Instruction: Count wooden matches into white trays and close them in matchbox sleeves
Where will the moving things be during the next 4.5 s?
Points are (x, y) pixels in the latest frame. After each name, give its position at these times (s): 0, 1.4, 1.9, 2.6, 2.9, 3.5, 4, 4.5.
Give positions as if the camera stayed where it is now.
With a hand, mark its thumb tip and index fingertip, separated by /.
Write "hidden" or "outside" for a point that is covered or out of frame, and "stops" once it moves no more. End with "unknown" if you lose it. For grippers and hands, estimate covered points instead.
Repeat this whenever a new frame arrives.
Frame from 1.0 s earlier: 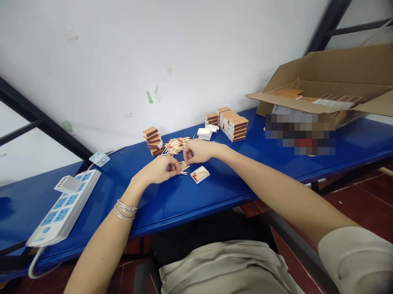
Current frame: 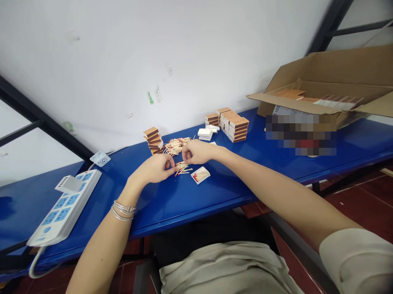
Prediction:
left hand: (177, 169)/(173, 170) (183, 174)/(176, 166) (183, 174)/(178, 166) (184, 175)/(177, 166) (184, 176)/(174, 165) (185, 175)/(177, 166) (182, 172)/(180, 168) (181, 170)/(179, 168)
right hand: (189, 163)/(185, 164) (190, 172)/(183, 162) (185, 174)/(181, 164) (184, 172)/(180, 166) (188, 174)/(183, 164) (187, 173)/(183, 166) (183, 173)/(181, 169) (184, 170)/(182, 169)

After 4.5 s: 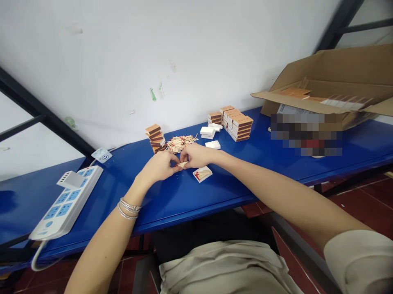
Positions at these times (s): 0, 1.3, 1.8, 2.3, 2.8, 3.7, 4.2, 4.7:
white matchbox tray: (203, 174) (203, 174) (203, 174) (202, 173) (200, 174) (198, 173) (197, 173) (194, 177)
small bunch of wooden matches: (183, 165) (189, 164) (200, 169) (201, 171) (200, 172) hidden hidden hidden
left hand: (183, 168)/(181, 166) (190, 167)/(191, 169) (202, 172)/(202, 172) (198, 174)/(197, 176) (196, 175)/(194, 177) (192, 173)/(191, 174) (180, 163)/(179, 162) (184, 172)/(179, 160)
right hand: (186, 168)/(183, 167) (193, 169)/(192, 167) (206, 173)/(204, 171) (210, 175)/(201, 165) (209, 182)/(201, 170) (209, 183)/(201, 169) (207, 184)/(200, 169) (190, 169)/(186, 157)

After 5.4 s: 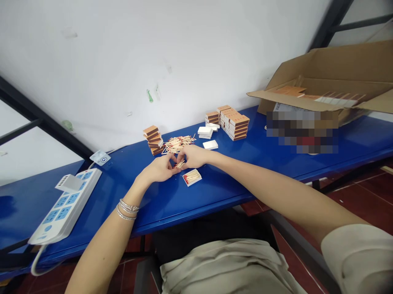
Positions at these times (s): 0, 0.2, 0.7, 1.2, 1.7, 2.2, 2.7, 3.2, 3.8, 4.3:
right hand: (182, 170)/(178, 167) (183, 169)/(179, 168) (185, 167)/(182, 168) (184, 166)/(179, 168) (188, 164)/(185, 165) (190, 171)/(184, 164) (185, 168)/(184, 168) (188, 169)/(185, 165) (186, 169)/(184, 166) (185, 168)/(184, 168)

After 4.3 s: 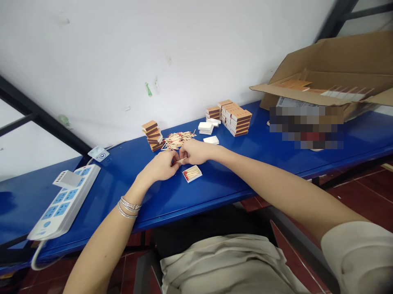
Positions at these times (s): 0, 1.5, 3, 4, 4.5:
small bunch of wooden matches: (181, 161) (184, 160) (192, 167) (192, 170) hidden
left hand: (179, 164)/(179, 164) (187, 163)/(184, 164) (194, 170)/(191, 170) (174, 166)/(176, 163) (179, 165)/(178, 165)
right hand: (184, 164)/(184, 164) (188, 164)/(191, 163) (199, 170)/(199, 169) (199, 173)/(198, 169) (187, 166)/(186, 159)

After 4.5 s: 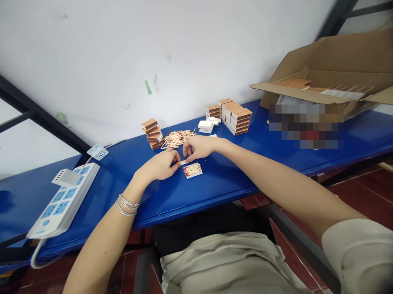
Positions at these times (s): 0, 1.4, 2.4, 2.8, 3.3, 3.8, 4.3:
few red-tipped matches: (183, 162) (181, 160) (190, 167) (192, 167) hidden hidden hidden
left hand: (180, 164)/(178, 164) (180, 162)/(178, 165) (187, 173)/(187, 165) (180, 170)/(182, 164) (176, 163)/(177, 164) (178, 160)/(181, 160) (187, 160)/(185, 158)
right hand: (187, 164)/(186, 158) (187, 163)/(189, 165) (198, 166)/(198, 168) (192, 168)/(196, 165) (191, 160)/(195, 161) (196, 165)/(195, 165) (190, 163)/(189, 159)

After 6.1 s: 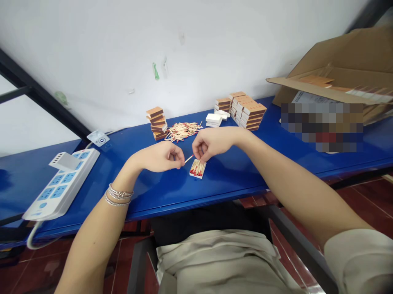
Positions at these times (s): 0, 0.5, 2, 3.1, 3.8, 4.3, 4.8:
white matchbox tray: (198, 169) (198, 169) (189, 151) stops
single wooden match: (189, 159) (189, 149) hidden hidden hidden hidden hidden
left hand: (182, 167)/(183, 168) (190, 155)/(188, 155) (187, 155)/(178, 151) (187, 158)/(178, 157) (187, 157)/(179, 156) (188, 156)/(179, 153) (189, 153)/(186, 147)
right hand: (202, 166)/(200, 161) (192, 153)/(190, 149) (201, 151)/(195, 144) unknown

